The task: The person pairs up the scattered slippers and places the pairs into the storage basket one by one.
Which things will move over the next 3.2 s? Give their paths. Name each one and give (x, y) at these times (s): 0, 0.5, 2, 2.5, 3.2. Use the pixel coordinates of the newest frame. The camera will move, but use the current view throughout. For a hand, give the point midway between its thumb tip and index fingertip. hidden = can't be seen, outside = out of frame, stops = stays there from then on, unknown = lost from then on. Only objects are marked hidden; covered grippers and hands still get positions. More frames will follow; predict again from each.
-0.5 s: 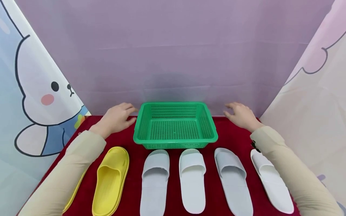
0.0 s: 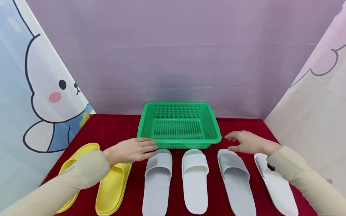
light grey slipper: (157, 182) (157, 182) (160, 181) (164, 178) (163, 133)
light grey slipper: (237, 182) (236, 180) (239, 178) (247, 167) (238, 140)
left hand: (150, 153) (155, 167) (160, 171) (162, 171) (149, 130)
right hand: (227, 145) (228, 163) (235, 159) (246, 146) (249, 123)

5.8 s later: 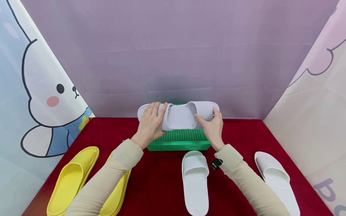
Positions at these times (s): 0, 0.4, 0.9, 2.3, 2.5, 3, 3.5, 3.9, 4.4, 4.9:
light grey slipper: (165, 117) (167, 118) (166, 121) (172, 127) (172, 126) (172, 127) (173, 127) stops
light grey slipper: (191, 115) (187, 117) (186, 120) (187, 127) (187, 127) (186, 127) (186, 128) (187, 129) stops
left hand: (164, 117) (165, 119) (164, 122) (170, 128) (171, 128) (172, 128) (173, 128) (174, 129) stops
right hand: (202, 111) (197, 112) (199, 119) (192, 129) (192, 129) (189, 129) (188, 129) (188, 130) stops

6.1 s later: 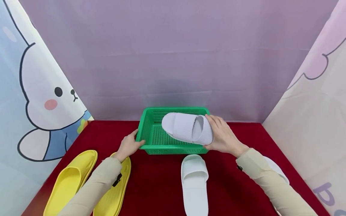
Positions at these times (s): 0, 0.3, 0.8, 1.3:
light grey slipper: (182, 127) (182, 121) (174, 116) (173, 118)
light grey slipper: (197, 130) (196, 123) (187, 117) (185, 118)
right hand: (204, 131) (202, 124) (190, 115) (186, 117)

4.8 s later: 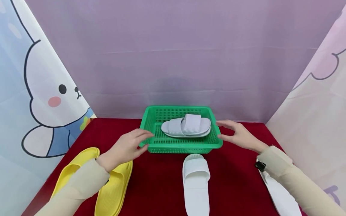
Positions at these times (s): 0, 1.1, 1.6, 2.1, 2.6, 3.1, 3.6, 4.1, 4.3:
white slipper: (196, 185) (196, 185) (196, 185) (197, 185) (197, 186) (202, 186) (204, 184) (207, 175) (198, 161)
white slipper: (279, 192) (279, 192) (282, 189) (280, 186) (279, 184) (273, 182) (264, 168) (259, 153) (255, 148)
left hand: (150, 142) (192, 171) (199, 174) (198, 176) (197, 176) (199, 177) (200, 179) (197, 166) (190, 154)
right hand: (216, 130) (265, 165) (269, 170) (272, 169) (272, 167) (268, 161) (264, 148) (261, 133) (258, 130)

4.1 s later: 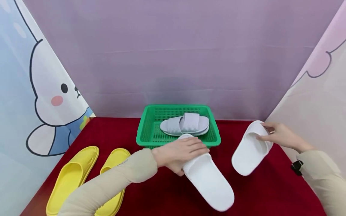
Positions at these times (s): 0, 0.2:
white slipper: (205, 172) (197, 158)
left hand: (196, 163) (189, 152)

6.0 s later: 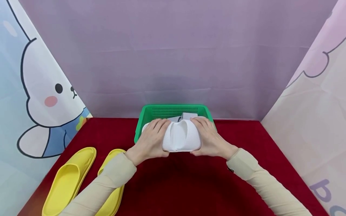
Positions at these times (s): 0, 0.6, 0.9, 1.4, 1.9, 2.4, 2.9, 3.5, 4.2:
white slipper: (170, 137) (170, 137) (171, 139) (171, 141) (172, 140) (179, 132) (183, 127) (182, 125) (172, 137)
white slipper: (185, 136) (183, 136) (183, 138) (183, 140) (185, 139) (195, 135) (198, 130) (195, 128) (186, 138)
left hand: (170, 137) (170, 138) (171, 139) (172, 141) (171, 142) (144, 128) (138, 131) stops
right hand: (189, 136) (186, 137) (185, 138) (184, 140) (186, 140) (197, 136) (202, 131) (196, 126) (191, 128)

